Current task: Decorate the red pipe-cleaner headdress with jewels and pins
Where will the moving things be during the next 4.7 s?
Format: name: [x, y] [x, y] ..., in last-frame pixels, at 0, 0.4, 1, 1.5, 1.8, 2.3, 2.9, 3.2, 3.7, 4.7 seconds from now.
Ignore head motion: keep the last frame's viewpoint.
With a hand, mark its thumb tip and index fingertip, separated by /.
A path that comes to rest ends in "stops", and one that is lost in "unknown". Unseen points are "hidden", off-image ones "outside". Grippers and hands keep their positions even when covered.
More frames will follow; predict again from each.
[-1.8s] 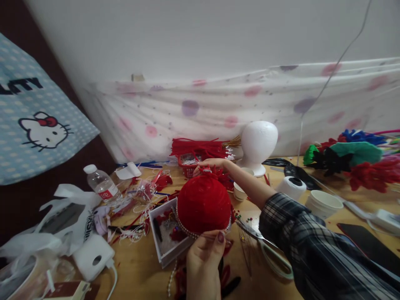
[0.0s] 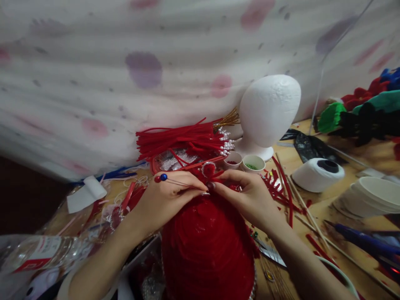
red dome headdress with pearl trim: [208, 250] [217, 251] [220, 254] [219, 251] [219, 249] [220, 250] [221, 250] [220, 251] [220, 252] [211, 268]
red jeweled pipe-cleaner ornament: [209, 173] [202, 173] [199, 173] [200, 173] [198, 174] [197, 175] [197, 175] [196, 175] [196, 175] [190, 185]
pair of long pins with red and blue bead heads: [180, 183] [183, 192] [179, 183] [182, 187] [171, 191] [178, 186] [177, 183] [180, 187] [182, 193] hidden
left hand: [205, 188]/[215, 192] [208, 191]/[218, 193] [205, 189]/[211, 193] [205, 190]/[211, 192] [202, 190]/[210, 193] [204, 192]/[211, 196] [203, 192]/[210, 197] [206, 191]/[211, 196] [207, 193]/[210, 195] [171, 269]/[176, 235]
right hand: [212, 184]/[209, 186] [212, 183]/[209, 187] [212, 182]/[210, 187] [212, 183]/[210, 187] [211, 183]/[209, 189] [211, 184]/[210, 192] [211, 184]/[209, 192] [211, 184]/[210, 192] [211, 184]/[209, 191] [239, 219]/[221, 208]

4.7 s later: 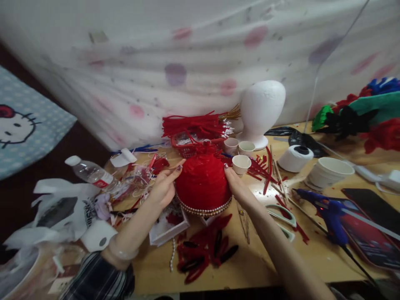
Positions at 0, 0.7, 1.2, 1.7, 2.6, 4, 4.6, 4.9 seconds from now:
red dome headdress with pearl trim: [203, 185] [191, 200] [186, 205] [189, 201] stops
red jeweled pipe-cleaner ornament: [202, 152] [202, 152] [190, 153] [193, 146] [184, 151] [177, 153] stops
pair of long pins with red and blue bead heads: hidden hidden [138, 175] [157, 156] [153, 186] [154, 172] [149, 170] [147, 174]
left hand: [184, 167]/[186, 164] [157, 201]/[159, 197] [162, 172]/[164, 174] [177, 160]/[179, 159] [176, 168]/[182, 167] [178, 164]/[184, 165] [174, 162]/[180, 164] [174, 165]/[180, 165]
right hand: [224, 165]/[216, 166] [213, 178]/[205, 170] [186, 160]/[182, 161] [185, 151]/[188, 159] [186, 149]/[185, 155] stops

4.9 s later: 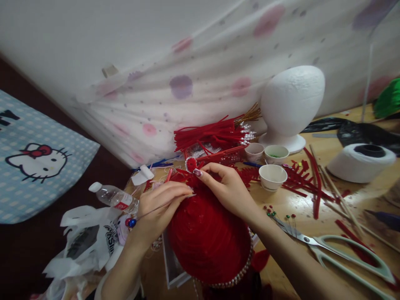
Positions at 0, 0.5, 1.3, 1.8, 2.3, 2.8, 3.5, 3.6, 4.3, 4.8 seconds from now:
red jeweled pipe-cleaner ornament: [191, 169] [190, 169] [223, 174] stops
pair of long pins with red and blue bead heads: [154, 211] [164, 208] [160, 224] [182, 184] [183, 160] [192, 157] [193, 154] stops
blue hot glue gun: [386, 220] [386, 220] [386, 220] outside [376, 241] [246, 198] [234, 190] stops
left hand: [185, 193]/[192, 194] [190, 193]/[196, 194] [186, 208]/[193, 209] [212, 196]/[214, 199] [207, 168]/[210, 169] [213, 161]/[216, 161] [214, 158]/[216, 157] stops
right hand: [197, 172]/[197, 181] [197, 172]/[196, 180] [333, 256]/[338, 284] outside [320, 238]/[308, 215] [245, 208]/[241, 200] [235, 196]/[224, 184] [233, 197]/[224, 186] stops

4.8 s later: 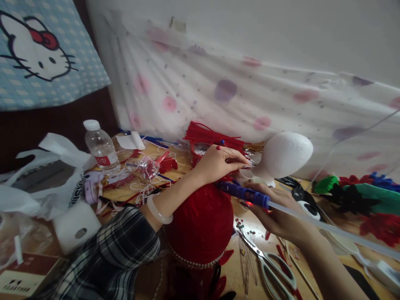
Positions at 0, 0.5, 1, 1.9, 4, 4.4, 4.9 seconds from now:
pair of long pins with red and blue bead heads: [231, 152] [230, 152] [227, 154] [225, 153] [217, 144] stops
left hand: [247, 165]/[251, 165] [246, 163]/[251, 164] [246, 162]/[251, 163] [245, 162]/[250, 162] [236, 150]/[240, 151] stops
right hand: [247, 201]/[243, 190] [251, 202]/[248, 195] stops

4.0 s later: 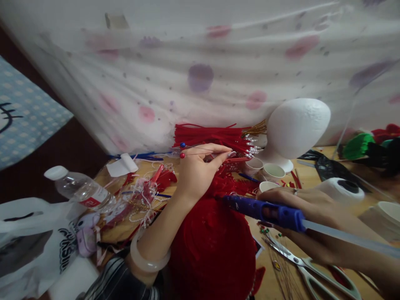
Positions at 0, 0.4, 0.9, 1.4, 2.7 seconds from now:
blue hot glue gun: hidden [255, 211] [260, 214] [260, 209] [253, 200]

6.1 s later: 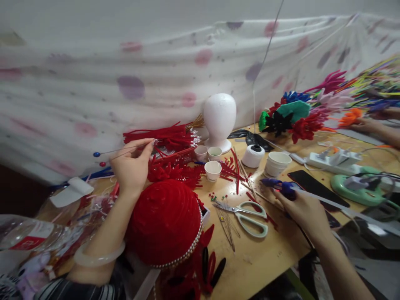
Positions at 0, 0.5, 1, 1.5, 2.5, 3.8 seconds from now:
red jeweled pipe-cleaner ornament: [175, 171] [175, 171] [166, 169] [157, 168] [149, 168] [149, 169]
pair of long pins with red and blue bead heads: [121, 153] [131, 150] [127, 157] [118, 189] [123, 192] hidden
blue hot glue gun: [283, 188] [293, 200] [293, 200] hidden hidden hidden
left hand: [152, 141]/[153, 139] [157, 141]/[158, 139] [155, 143]/[157, 141] [147, 178]/[153, 178] [152, 179]/[157, 179] [152, 187]/[160, 188]
right hand: [274, 188]/[280, 201] [243, 221]/[237, 216] [156, 173]/[154, 170] [157, 168]/[153, 169] [158, 167]/[157, 170] [159, 166]/[161, 168]

